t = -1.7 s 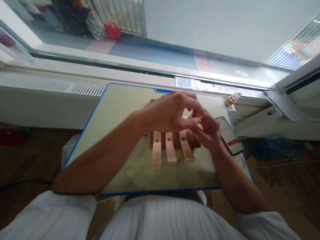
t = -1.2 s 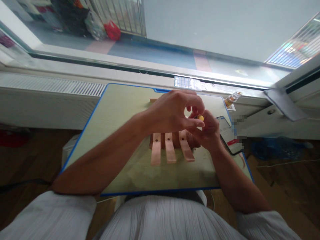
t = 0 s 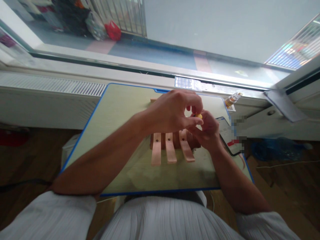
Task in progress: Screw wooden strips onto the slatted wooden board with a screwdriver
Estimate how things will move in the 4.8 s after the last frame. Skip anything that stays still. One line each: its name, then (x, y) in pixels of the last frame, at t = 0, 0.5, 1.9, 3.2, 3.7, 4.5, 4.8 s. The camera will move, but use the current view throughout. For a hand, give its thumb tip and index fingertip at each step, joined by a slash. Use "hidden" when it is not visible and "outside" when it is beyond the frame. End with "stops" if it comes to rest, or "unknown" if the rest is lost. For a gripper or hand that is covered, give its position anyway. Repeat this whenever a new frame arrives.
left hand: (199, 121)/(198, 118) (197, 117)/(202, 119) (193, 118)/(201, 118) (182, 121)/(185, 119) (201, 112)/(199, 109) (200, 118)/(194, 114) (199, 118)/(198, 118)
right hand: (187, 126)/(195, 125) (190, 124)/(191, 126) (187, 125)/(193, 128) (186, 125)/(190, 124) (186, 125)/(191, 125) (187, 125)/(190, 124) (190, 125)/(189, 123)

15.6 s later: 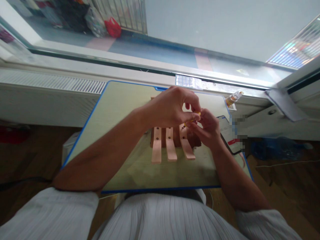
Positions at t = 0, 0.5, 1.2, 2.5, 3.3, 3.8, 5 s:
right hand: (187, 126)/(194, 123) (187, 123)/(192, 125) (184, 123)/(193, 124) (183, 123)/(190, 125) (187, 123)/(193, 130) (187, 123)/(190, 128) (184, 126)/(190, 128)

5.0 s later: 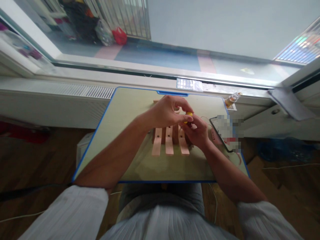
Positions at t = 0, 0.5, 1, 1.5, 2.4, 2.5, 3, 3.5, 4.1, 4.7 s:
yellow and black screwdriver: (188, 117) (213, 112) (207, 123) (195, 131) (199, 129) (198, 130) (194, 129) (193, 129) (199, 125) (200, 123)
small metal screw: (149, 133) (149, 133) (155, 131) (162, 129) (181, 134) (181, 133) (182, 134) stops
left hand: (193, 119)/(193, 115) (144, 128)/(145, 127) (146, 135)/(146, 135) (162, 133)/(160, 133) (183, 137)/(186, 137) stops
right hand: (180, 125)/(187, 127) (202, 112)/(205, 112) (198, 122)/(198, 118) (190, 133)/(190, 124) (190, 133)/(193, 123) (186, 135)/(192, 123) (184, 135)/(190, 123) (184, 135)/(190, 124) (188, 138)/(198, 118) (190, 128)/(190, 127)

